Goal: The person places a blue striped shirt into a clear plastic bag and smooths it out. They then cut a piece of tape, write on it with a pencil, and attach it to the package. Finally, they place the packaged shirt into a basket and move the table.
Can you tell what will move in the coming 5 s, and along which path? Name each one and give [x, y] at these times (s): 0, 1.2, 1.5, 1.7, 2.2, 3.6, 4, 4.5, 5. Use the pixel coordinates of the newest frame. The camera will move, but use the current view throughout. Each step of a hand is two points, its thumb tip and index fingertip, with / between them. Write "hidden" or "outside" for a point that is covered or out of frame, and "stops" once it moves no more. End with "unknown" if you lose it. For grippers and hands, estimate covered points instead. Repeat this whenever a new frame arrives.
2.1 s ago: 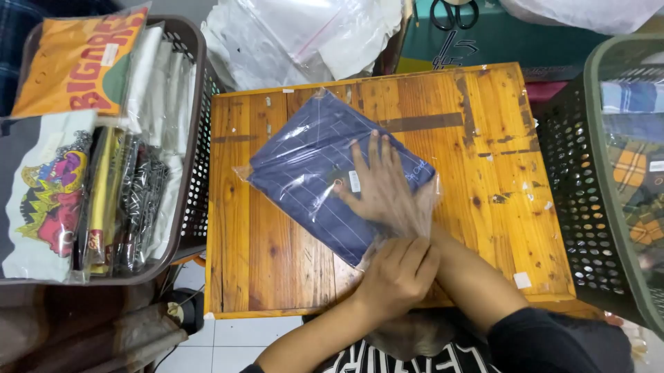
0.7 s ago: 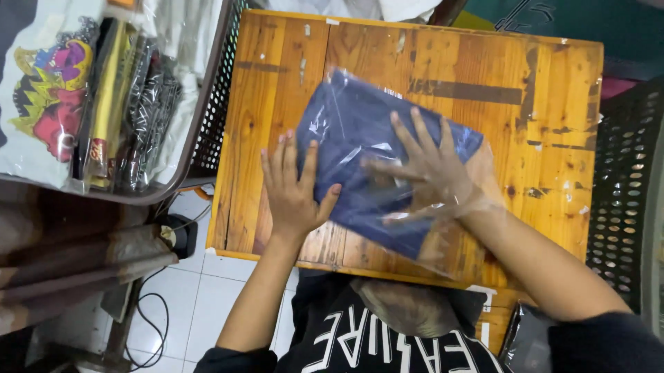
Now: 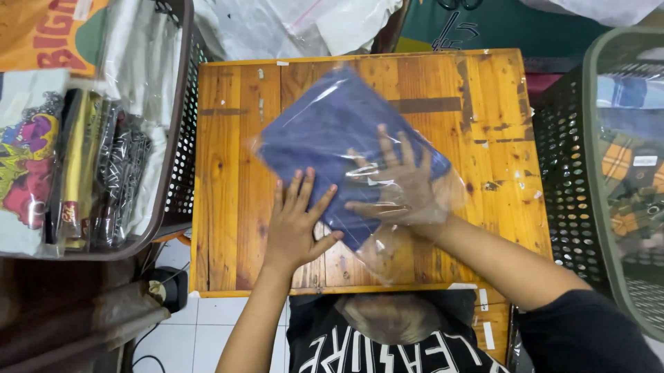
blue striped shirt in clear plastic bag: [351, 159] [346, 161] [345, 162] [344, 163] [350, 164] [365, 215] [371, 248] [356, 216] [358, 223]
left hand: [345, 234]/[337, 186] [355, 245]/[360, 210] [358, 251]/[357, 205] [358, 250]/[360, 207] [365, 253]/[369, 206] [315, 312]/[322, 312] [309, 329]/[316, 332] [305, 319]/[312, 312] [306, 328]/[304, 322]
right hand: [349, 207]/[350, 151] [375, 232]/[361, 197] [372, 254]/[347, 244] [375, 255]/[353, 249] [447, 211]/[446, 176] [447, 280]/[443, 297] [450, 314]/[451, 330] [443, 291]/[442, 298] [437, 308]/[440, 296]

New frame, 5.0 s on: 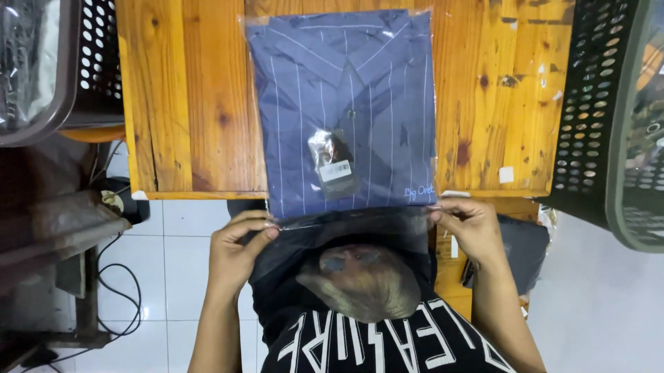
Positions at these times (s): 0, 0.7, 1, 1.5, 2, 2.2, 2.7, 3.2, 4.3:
blue striped shirt in clear plastic bag: [345, 114] [346, 131] [347, 132] [346, 132] [351, 169] [353, 169] [351, 170] [350, 172] [349, 47]
left hand: [279, 231]/[276, 225] [268, 236]/[263, 223] [245, 228]/[257, 216] [273, 223]/[262, 205] [262, 233]/[273, 219] [283, 232]/[279, 218] [282, 224]/[267, 203] [284, 238]/[250, 203] [352, 119]/[342, 63]
right hand: [424, 214]/[430, 202] [424, 221]/[424, 213] [445, 220]/[430, 207] [431, 204]/[432, 202] [439, 220]/[430, 219] [423, 214]/[426, 202] [430, 212]/[457, 206] [432, 220]/[466, 204] [369, 104]/[385, 51]

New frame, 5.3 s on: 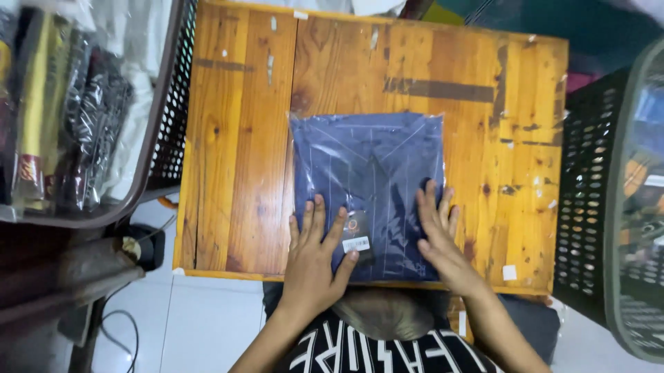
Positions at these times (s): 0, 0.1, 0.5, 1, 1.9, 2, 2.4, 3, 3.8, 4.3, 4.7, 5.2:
blue striped shirt in clear plastic bag: [368, 197] [368, 197] [367, 196] [367, 191] [365, 198] [361, 194] [294, 122] [291, 123] stops
roll of masking tape: hidden hidden hidden hidden hidden hidden outside outside [409, 125] [378, 147] [389, 152] [452, 154]
black and white thread snips: hidden hidden hidden hidden hidden hidden outside outside [445, 143] [453, 134] [448, 183] [450, 201]
left hand: [355, 251]/[343, 207] [362, 252]/[344, 201] [375, 195]/[348, 155] [375, 185]/[348, 146] [361, 253]/[347, 203] [355, 246]/[340, 197] [277, 181]/[259, 126] [276, 175]/[248, 121] [350, 155]/[321, 92] [351, 109]/[388, 117] [359, 106]/[400, 129] [407, 159]/[405, 136]
right hand: [420, 241]/[418, 191] [428, 227]/[437, 178] [374, 193]/[386, 147] [370, 186]/[380, 141] [405, 241]/[423, 198] [401, 231]/[422, 190] [367, 143]/[362, 110] outside [419, 149]/[408, 133] [450, 136]/[451, 134] [427, 171]/[425, 159] [414, 168]/[424, 172]

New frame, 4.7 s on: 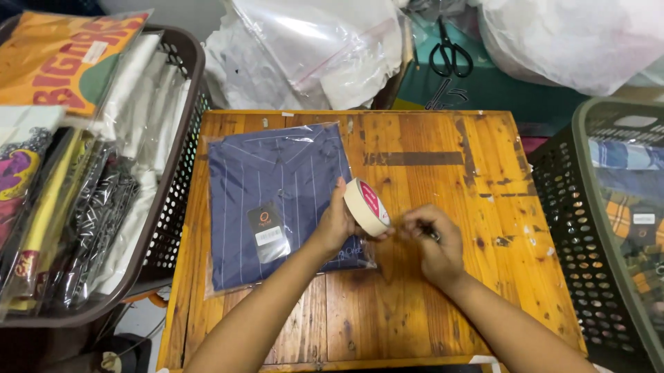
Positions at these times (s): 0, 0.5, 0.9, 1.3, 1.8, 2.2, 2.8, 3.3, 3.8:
roll of masking tape: [367, 207] [422, 201] [401, 212] [392, 218] [396, 211] [392, 218] [393, 214] [413, 230] [402, 239]
black and white thread snips: [427, 230] [431, 245] [446, 263] [421, 251] [420, 249] [409, 257] [414, 239] [437, 231] [436, 231]
left hand: [339, 176]/[380, 194] [390, 218]/[385, 198] [395, 228]/[389, 207] [375, 233]/[385, 181] [385, 219]/[383, 209] [378, 212]/[379, 211] [377, 221]/[371, 233] [409, 250]/[385, 196] [388, 223]/[387, 221]
right hand: [412, 229]/[408, 217] [399, 226]/[408, 229] [414, 255]/[428, 231] [392, 240]/[396, 236] [388, 237]/[393, 234] [382, 242]/[393, 242] [390, 230]/[401, 236] [406, 223]/[403, 218] [406, 220]/[407, 193]

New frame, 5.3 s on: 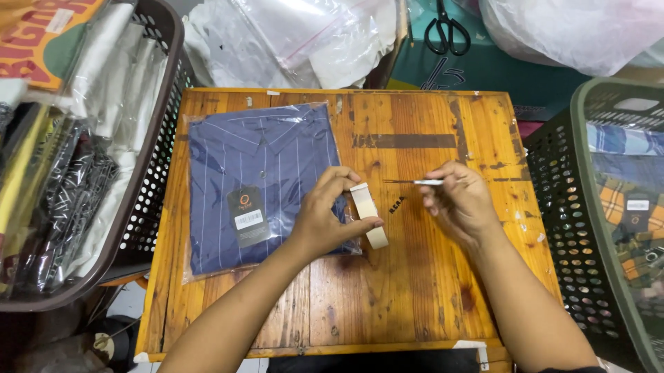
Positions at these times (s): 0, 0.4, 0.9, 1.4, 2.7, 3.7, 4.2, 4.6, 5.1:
roll of masking tape: [369, 218] [371, 222] [373, 223] [376, 222] [381, 225] [380, 222] [414, 184] stops
black and white thread snips: [423, 182] [412, 188] [410, 191] [402, 209] [404, 213] [425, 184] [443, 168] [426, 175] [423, 174]
small piece of masking tape: hidden hidden hidden hidden [378, 204] [364, 183] [341, 180] [331, 167] [389, 209]
left hand: [380, 223]/[354, 196] [385, 228]/[361, 201] [388, 229]/[364, 201] [393, 232]/[375, 198] [395, 236]/[377, 204] [391, 234]/[364, 190] [334, 178]/[345, 185] [321, 166]/[334, 180] [382, 222]/[391, 208]
right hand: [448, 176]/[433, 176] [431, 183]/[419, 178] [430, 182]/[419, 178] [411, 198]/[408, 195] [397, 211]/[393, 205] [407, 190]/[419, 194] [435, 178]/[448, 169] [420, 189]/[436, 167] [385, 212]/[392, 206]

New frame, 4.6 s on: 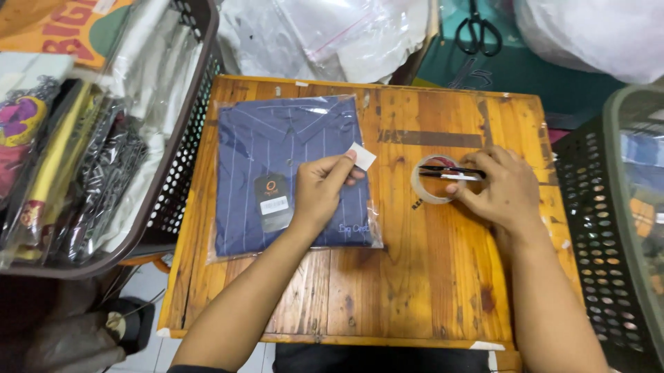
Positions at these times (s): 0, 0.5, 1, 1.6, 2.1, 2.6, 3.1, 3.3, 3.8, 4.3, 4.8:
small piece of masking tape: [361, 156] [417, 202] [432, 231] [421, 239] stops
dark green pencil: hidden hidden hidden hidden hidden hidden [539, 138] [501, 198] [489, 246] [506, 251] [491, 242]
left hand: [352, 155]/[364, 170] [411, 215]/[419, 202] [399, 208]/[398, 182] [411, 261]/[406, 251] [411, 258]/[408, 241] [414, 250]/[397, 248] [400, 258]/[397, 256] [405, 255]/[402, 250] [403, 252]/[399, 244] [396, 251]/[399, 247] [410, 283]/[413, 238]
right hand: [447, 186]/[464, 165] [413, 205]/[421, 199] [428, 229]/[427, 229] [438, 236]/[462, 233] [454, 75]/[455, 81] [449, 38]/[447, 38] [480, 149]/[485, 141] [450, 223]/[458, 217] [425, 243]/[430, 240] [455, 223]/[436, 212] [436, 246]/[434, 236]

